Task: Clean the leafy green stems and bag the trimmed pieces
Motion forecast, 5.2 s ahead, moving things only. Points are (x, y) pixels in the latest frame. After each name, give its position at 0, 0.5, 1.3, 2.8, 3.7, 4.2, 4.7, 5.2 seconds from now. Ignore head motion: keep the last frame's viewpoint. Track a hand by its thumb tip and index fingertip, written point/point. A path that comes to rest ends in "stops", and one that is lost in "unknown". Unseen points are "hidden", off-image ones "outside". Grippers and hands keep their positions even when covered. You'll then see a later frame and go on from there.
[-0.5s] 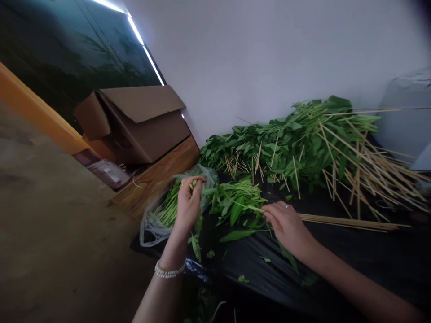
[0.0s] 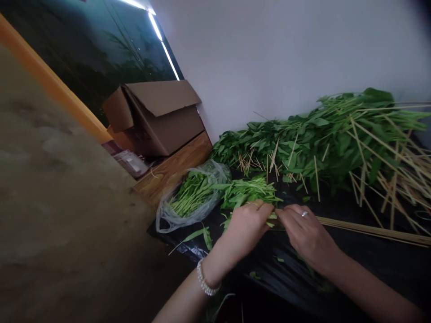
left hand: (274, 220)/(273, 212) (268, 222)/(269, 227) (268, 189)/(258, 170) (281, 231)/(280, 232) (314, 264)/(314, 261) (268, 286)/(279, 286) unknown
right hand: (285, 221)/(272, 215) (280, 220)/(277, 229) (292, 200)/(285, 201) (294, 197)/(288, 191) (291, 198)/(285, 196) (291, 201)/(285, 200) (288, 204)/(283, 204) (288, 206)/(283, 207)

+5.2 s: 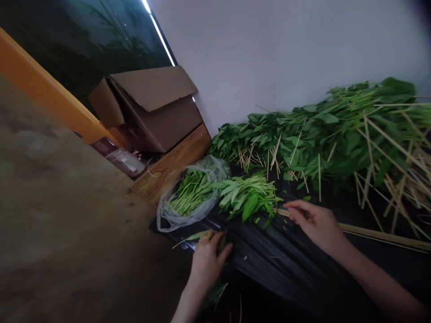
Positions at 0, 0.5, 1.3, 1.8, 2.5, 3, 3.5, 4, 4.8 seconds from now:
clear plastic bag of green stems: (192, 192) (192, 192) (191, 192) (190, 192) (188, 192) (189, 194) (190, 193) (183, 190) (185, 187)
right hand: (288, 209)/(283, 209) (283, 219)/(277, 217) (282, 227)/(274, 221) (286, 223)/(275, 218) (287, 224)/(275, 218) (286, 226)/(276, 221) (286, 225)/(276, 221) stops

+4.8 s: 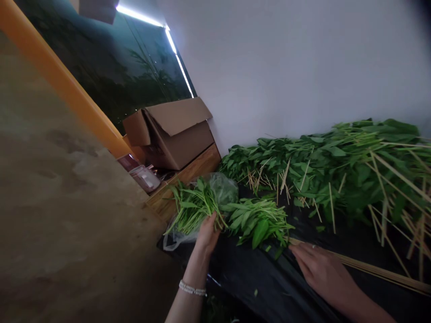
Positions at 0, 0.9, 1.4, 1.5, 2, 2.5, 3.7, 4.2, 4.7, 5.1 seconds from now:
long leafy green stem: (205, 203) (288, 213) (341, 218) (340, 213) (357, 205) (323, 224) (299, 237) (299, 244) (299, 244) (292, 239)
bunch of plucked green leaves: hidden hidden hidden hidden hidden hidden hidden (247, 279) (240, 264) (235, 255)
left hand: (218, 211)/(219, 214) (301, 242)/(305, 247) (328, 252)/(331, 243) (303, 235)/(307, 229) (279, 222)/(275, 211) (221, 196)/(214, 188) (278, 238)/(284, 235) (250, 224)/(255, 231) (287, 246)/(291, 246) (276, 245)/(279, 249)
right hand: (299, 253)/(289, 251) (310, 239)/(308, 222) (343, 223)/(336, 208) (349, 216)/(340, 206) (380, 210)/(366, 201) (336, 226)/(324, 217) (309, 239)/(299, 231) (303, 246)/(291, 238) (301, 249)/(290, 239) (309, 233)/(299, 233)

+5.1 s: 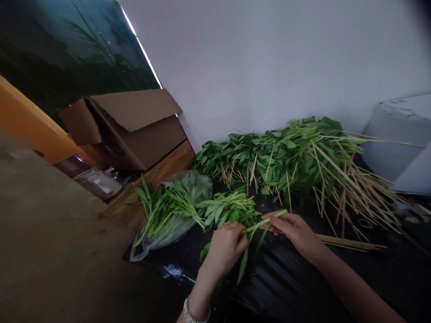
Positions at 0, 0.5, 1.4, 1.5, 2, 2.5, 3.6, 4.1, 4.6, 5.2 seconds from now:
long leafy green stem: (257, 226) (257, 228) (257, 229) (257, 230) (256, 230) (258, 233) (253, 245) (257, 246) (256, 241) (256, 229)
bunch of plucked green leaves: (207, 252) (216, 262) (207, 266) (207, 264) (210, 247) (206, 255) (242, 282) (252, 285) (252, 284) (234, 247)
left hand: (244, 234)/(247, 237) (221, 219)/(225, 227) (251, 236)/(255, 239) (250, 237)/(253, 242) (210, 209)/(215, 218) (256, 233)/(258, 238) (253, 244)/(251, 249) (257, 244)/(254, 252) (257, 242)/(254, 247) (211, 208)/(213, 209)
right hand: (269, 219)/(263, 220) (269, 218)/(264, 222) (266, 218)/(264, 221) (265, 219)/(263, 224) (265, 225)/(261, 225) (259, 232)/(259, 232) (256, 241)/(257, 252) (258, 241)/(262, 253) (257, 237)/(261, 249) (269, 222)/(270, 232)

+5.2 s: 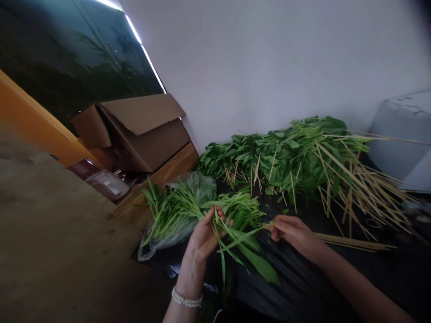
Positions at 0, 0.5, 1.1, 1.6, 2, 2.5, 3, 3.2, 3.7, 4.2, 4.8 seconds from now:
long leafy green stem: (261, 229) (281, 236) (261, 250) hidden hidden hidden hidden hidden hidden hidden hidden
leafy green stem: hidden hidden hidden hidden hidden (169, 214) (158, 208) (160, 209) (239, 208) (263, 217) (282, 210)
bunch of plucked green leaves: (239, 247) (230, 232) hidden hidden hidden hidden hidden hidden hidden hidden hidden
left hand: (216, 208)/(218, 209) (273, 223)/(263, 204) (250, 256)/(255, 261) (194, 231)/(197, 232) (206, 221)/(203, 231) (179, 217)/(183, 219) (168, 220)/(171, 221) (164, 220)/(166, 221) (233, 222)/(234, 219) (252, 228)/(257, 225) (184, 263)/(185, 249)
right hand: (274, 222)/(275, 232) (290, 220)/(297, 232) (271, 236)/(269, 244) (270, 233)/(267, 242) (269, 235)/(267, 244) (268, 236)/(266, 244) (269, 236)/(266, 245) (268, 236)/(265, 244) (267, 228)/(268, 236) (271, 229)/(258, 223) (291, 207)/(288, 203)

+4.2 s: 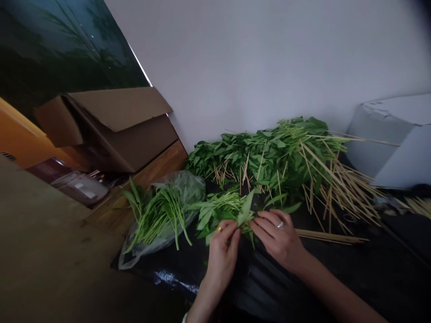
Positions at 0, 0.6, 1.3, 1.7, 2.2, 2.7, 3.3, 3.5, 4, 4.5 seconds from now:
leafy green stem: (251, 218) (269, 210) (258, 226) (255, 226) (253, 230) (253, 230) (252, 229) stops
left hand: (239, 230)/(245, 226) (168, 270)/(170, 255) (247, 232)/(251, 232) (247, 235)/(251, 235) (240, 234)/(247, 240) (238, 240)/(244, 241) (199, 219)/(203, 223) (211, 222)/(212, 226) (237, 237)/(242, 235) unknown
right hand: (257, 230)/(246, 224) (277, 207)/(275, 203) (257, 223)/(260, 222) (255, 227)/(253, 221) (261, 219)/(258, 220) (259, 219)/(258, 223) (260, 219)/(257, 223) (258, 222)/(254, 223) (254, 227)/(252, 229) (254, 228)/(251, 228)

